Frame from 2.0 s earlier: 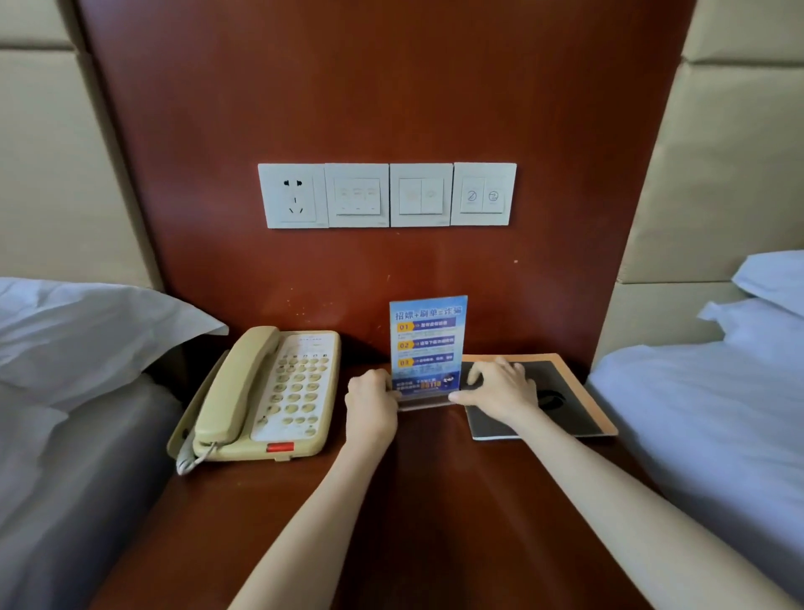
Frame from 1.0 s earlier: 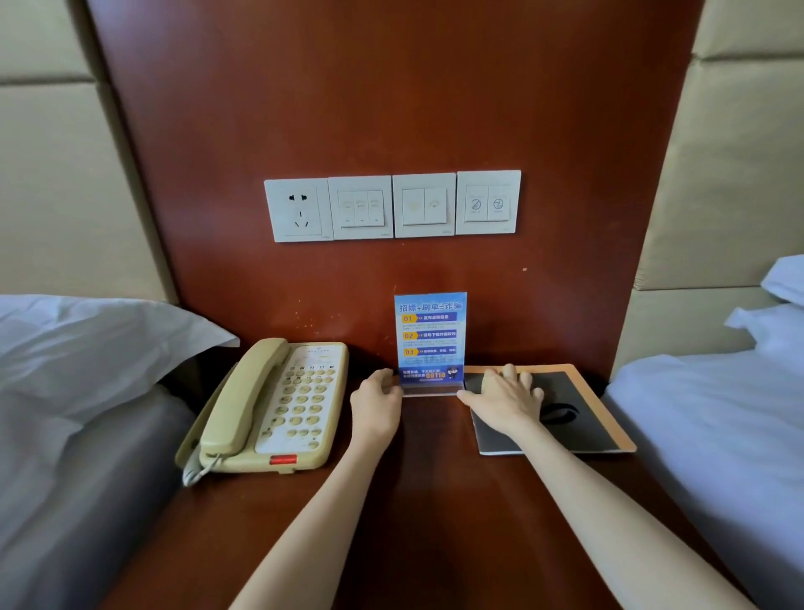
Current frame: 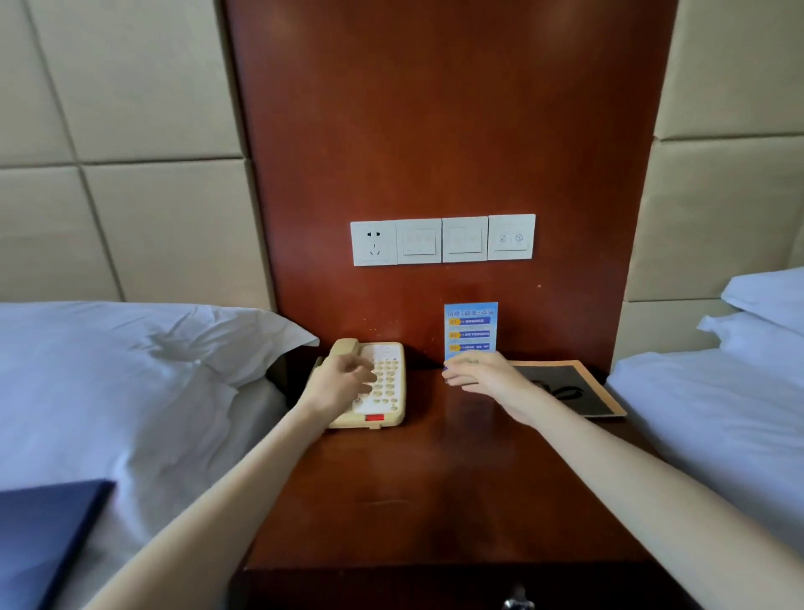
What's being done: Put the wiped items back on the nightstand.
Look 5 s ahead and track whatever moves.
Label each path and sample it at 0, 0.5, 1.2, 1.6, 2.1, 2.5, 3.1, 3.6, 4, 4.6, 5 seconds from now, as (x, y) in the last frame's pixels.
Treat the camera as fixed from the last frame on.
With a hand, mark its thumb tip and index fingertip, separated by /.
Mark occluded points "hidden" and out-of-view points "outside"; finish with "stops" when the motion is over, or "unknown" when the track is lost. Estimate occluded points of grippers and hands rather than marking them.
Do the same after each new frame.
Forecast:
dark blue folder: (44, 543) (44, 543) (61, 532) (54, 542) (175, 423) (317, 386) (441, 364) (506, 384) (546, 380) (539, 384) (538, 387)
left hand: (360, 368)/(373, 370) (165, 413)/(185, 412) outside outside (65, 421)/(32, 392) (251, 374)/(242, 368) (425, 356)/(441, 354) (478, 385)/(490, 371) (524, 397)/(528, 386) (519, 422)/(515, 397) (513, 424)/(513, 397)
right hand: (448, 368)/(442, 368) (294, 405)/(288, 410) (65, 553)/(73, 560) (51, 560)/(59, 547) (197, 443)/(202, 435) (357, 383)/(360, 366) (472, 378)/(462, 356) (542, 398)/(545, 386) (574, 394)/(571, 390) (571, 405)/(571, 379) (559, 410)/(563, 380)

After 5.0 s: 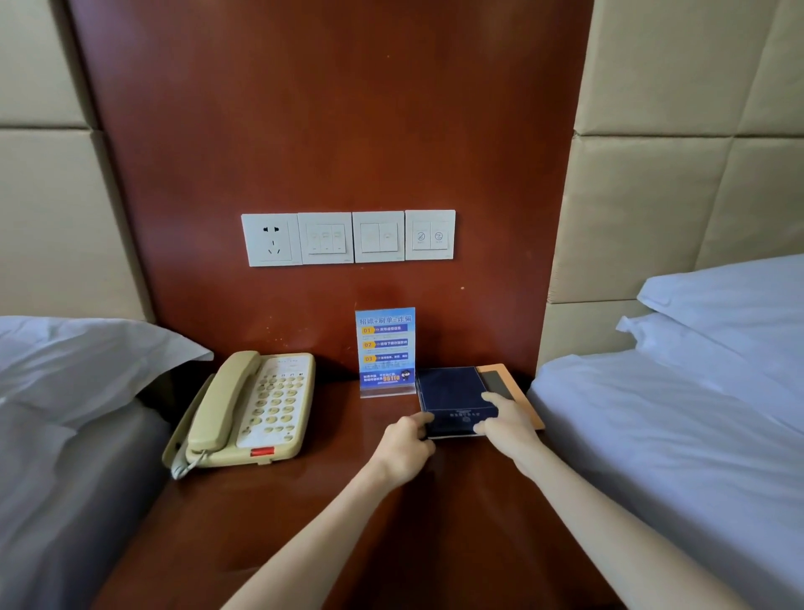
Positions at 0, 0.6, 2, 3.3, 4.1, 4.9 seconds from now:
gray remote control: outside outside outside (31, 590) (323, 518) (332, 508)
left hand: (425, 447)/(428, 413) (363, 437)/(374, 430) outside (71, 568)/(79, 554) (303, 557)/(302, 497) (325, 567)/(327, 498)
right hand: (475, 426)/(482, 392) (430, 400)/(430, 386) outside (165, 560)/(133, 506) (385, 515)/(352, 479) (368, 487)/(366, 453)

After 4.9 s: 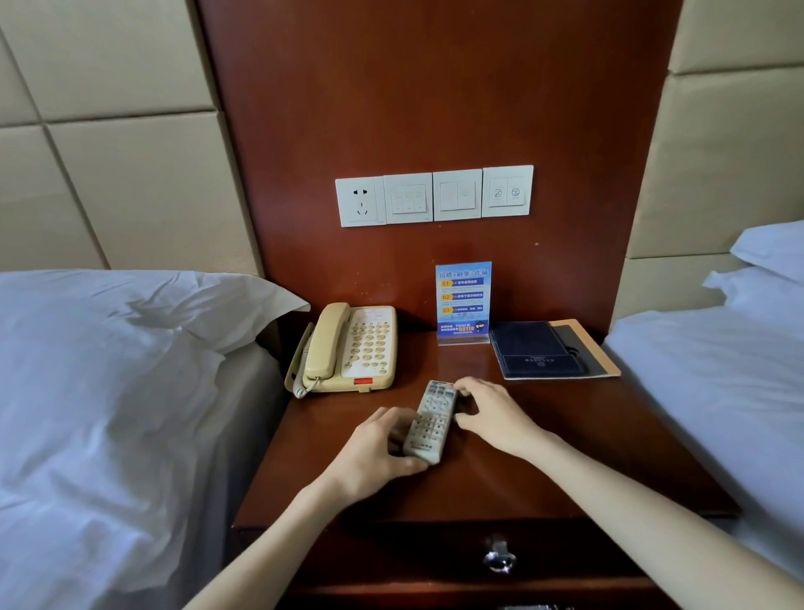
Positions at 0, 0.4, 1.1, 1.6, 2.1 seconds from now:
gray remote control: (431, 421) (425, 399) (411, 367) stops
left hand: (427, 465)/(424, 415) (428, 435)/(416, 401) (404, 396)/(397, 394) (396, 385)/(392, 386) (377, 396)/(385, 396)
right hand: (455, 412)/(451, 386) (443, 435)/(438, 382) (422, 394)/(425, 358) (420, 388)/(421, 353) (433, 406)/(428, 382)

